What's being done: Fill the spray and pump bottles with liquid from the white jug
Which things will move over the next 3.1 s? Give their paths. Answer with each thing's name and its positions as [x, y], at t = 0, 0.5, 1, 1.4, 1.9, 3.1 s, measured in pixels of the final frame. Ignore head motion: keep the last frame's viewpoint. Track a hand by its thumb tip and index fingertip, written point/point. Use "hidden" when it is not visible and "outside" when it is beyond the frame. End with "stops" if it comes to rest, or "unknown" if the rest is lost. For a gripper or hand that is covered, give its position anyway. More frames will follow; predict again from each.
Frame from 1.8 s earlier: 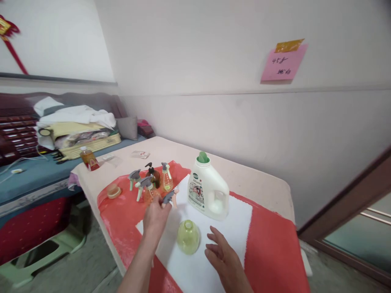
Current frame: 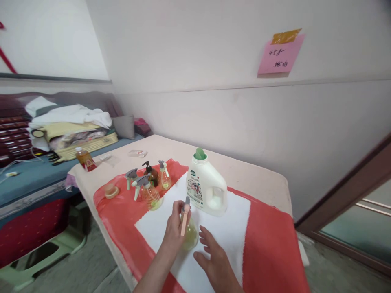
gray and peach spray nozzle: [186, 207] [194, 209] [174, 196] [160, 196] [168, 198] [172, 200]
clear yellow-green bottle: [189, 236] [193, 238] [197, 232] [198, 230] [202, 229] [201, 236]
left hand: [189, 210]/[188, 209] [192, 216]/[190, 206] [182, 200]/[184, 201] [169, 196]/[175, 194] [177, 198]/[183, 198] [180, 200]/[186, 202]
right hand: [199, 252]/[199, 228] [196, 257]/[197, 226] [202, 250]/[206, 218] [202, 249]/[210, 220] [205, 247]/[214, 220] [214, 239]/[204, 226]

